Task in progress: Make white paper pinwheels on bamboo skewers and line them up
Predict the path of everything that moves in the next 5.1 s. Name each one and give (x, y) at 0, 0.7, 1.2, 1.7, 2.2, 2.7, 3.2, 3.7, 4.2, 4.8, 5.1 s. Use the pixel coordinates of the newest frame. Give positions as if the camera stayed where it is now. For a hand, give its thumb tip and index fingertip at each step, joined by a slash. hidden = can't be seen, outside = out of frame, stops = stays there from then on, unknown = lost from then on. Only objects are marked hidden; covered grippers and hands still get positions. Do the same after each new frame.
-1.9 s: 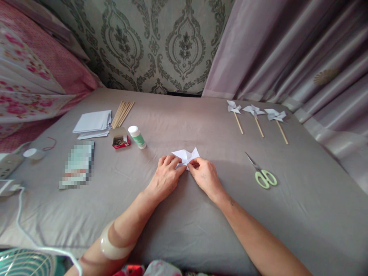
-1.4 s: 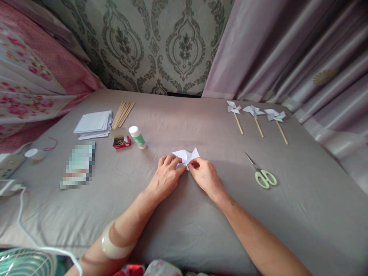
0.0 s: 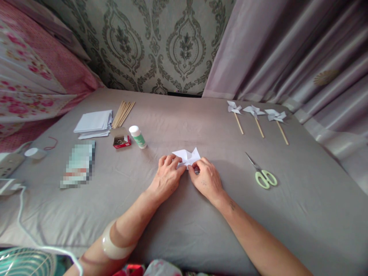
left hand: (182, 170)/(187, 168) (182, 171)/(187, 169) (183, 171)/(188, 169) (183, 171)/(187, 169) (182, 170)/(186, 169) (183, 168)/(185, 166) (183, 168)/(185, 167) (148, 165)/(151, 163) (181, 174)/(183, 170) (183, 176)/(186, 176) (184, 176)/(186, 176)
right hand: (191, 166)/(191, 170) (190, 165)/(191, 169) (192, 164)/(191, 166) (194, 166)/(187, 161) (190, 165)/(187, 166) (198, 163)/(190, 160) (188, 165)/(188, 167) (186, 172)/(185, 173) (185, 179)/(184, 179) (190, 174)/(187, 176) (190, 173)/(188, 172)

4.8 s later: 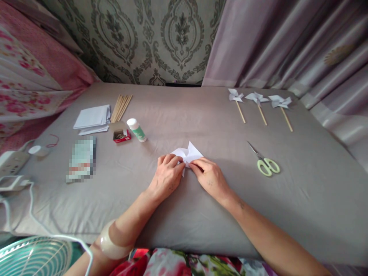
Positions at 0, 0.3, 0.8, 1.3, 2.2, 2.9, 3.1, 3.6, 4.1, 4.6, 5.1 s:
left hand: (184, 167)/(187, 167) (184, 167)/(187, 167) (182, 169)/(190, 164) (182, 169)/(189, 164) (183, 168)/(188, 164) (180, 168)/(185, 167) (183, 170)/(187, 170) (186, 171)/(188, 167) (185, 171)/(188, 169) (180, 166)/(182, 165) (177, 162)/(178, 163)
right hand: (191, 165)/(187, 167) (190, 164)/(188, 163) (189, 161)/(188, 163) (190, 162)/(188, 163) (191, 165)/(187, 164) (188, 165)/(187, 168) (189, 165)/(186, 166) (195, 160)/(187, 157) (190, 163)/(184, 162) stops

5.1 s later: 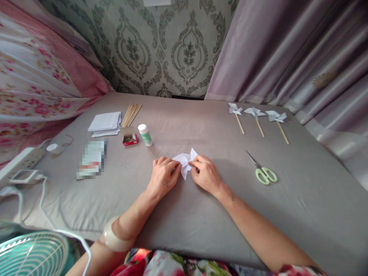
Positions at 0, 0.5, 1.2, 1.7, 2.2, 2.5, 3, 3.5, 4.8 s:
left hand: (181, 165)/(181, 167) (184, 169)/(180, 169) (177, 151)/(178, 150) (180, 149)/(181, 148) (184, 161)/(186, 161) (187, 166)/(188, 167) (98, 167)/(88, 162) (103, 164)/(95, 161) (180, 168)/(187, 166)
right hand: (194, 166)/(187, 165) (207, 158)/(199, 155) (201, 166)/(192, 159) (193, 169)/(191, 171) (191, 171)/(190, 173) (191, 172)/(190, 174) (189, 173)/(191, 175) (188, 174)/(190, 174) (190, 173)/(188, 171)

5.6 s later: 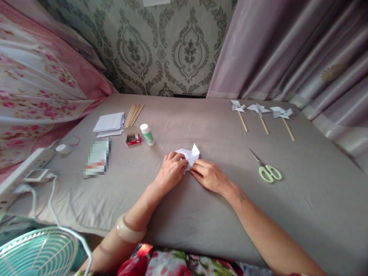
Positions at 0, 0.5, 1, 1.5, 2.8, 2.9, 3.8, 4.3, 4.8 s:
left hand: (186, 166)/(189, 165) (187, 166)/(189, 167) (187, 166)/(189, 166) (186, 166)/(191, 164) (186, 168)/(192, 164) (186, 168)/(192, 164) (186, 168)/(191, 164) (190, 157)/(196, 151) (198, 156)/(202, 154)
right hand: (191, 172)/(191, 174) (194, 166)/(193, 171) (194, 163)/(194, 168) (195, 162)/(194, 166) (194, 163)/(194, 165) (194, 162)/(194, 164) (194, 165)/(189, 159) (191, 161)/(188, 160) (187, 161)/(186, 160)

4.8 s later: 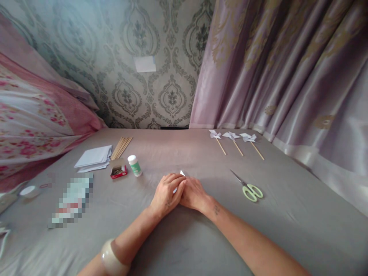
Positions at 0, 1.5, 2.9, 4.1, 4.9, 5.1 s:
white folded paper pinwheel without a stick: (180, 182) (175, 187) stops
green and white glue stick: (135, 166) (135, 166) (136, 166) (189, 169) (179, 179) (178, 179)
left hand: (185, 182)/(189, 180) (164, 170)/(168, 176) (140, 167)/(133, 166) (174, 192)/(178, 194) (169, 198)/(174, 200) (170, 198)/(174, 200)
right hand: (176, 189)/(175, 189) (182, 188)/(178, 191) (189, 197)/(193, 202) (187, 170)/(192, 168) (176, 185)/(174, 176) (174, 185)/(173, 176)

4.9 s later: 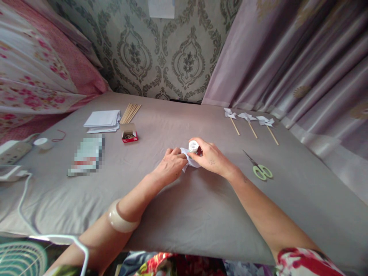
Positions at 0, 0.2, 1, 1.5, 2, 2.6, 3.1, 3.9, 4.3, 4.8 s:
green and white glue stick: (193, 149) (192, 148) (191, 148) (191, 148) (189, 148) (202, 133) (193, 138) (143, 130) stops
left hand: (180, 165)/(184, 169) (180, 166)/(184, 169) (183, 165)/(184, 168) (183, 165)/(184, 168) (183, 165)/(184, 168) (183, 164)/(185, 168) (194, 147)/(192, 140) (146, 133)/(144, 133) stops
right hand: (189, 154)/(188, 145) (188, 153)/(187, 145) (190, 153)/(187, 148) (190, 153)/(187, 147) (190, 153)/(186, 147) (198, 135)/(200, 130) (200, 139)/(200, 140) (202, 157)/(200, 160) (197, 167)/(194, 164) (196, 169)/(193, 165)

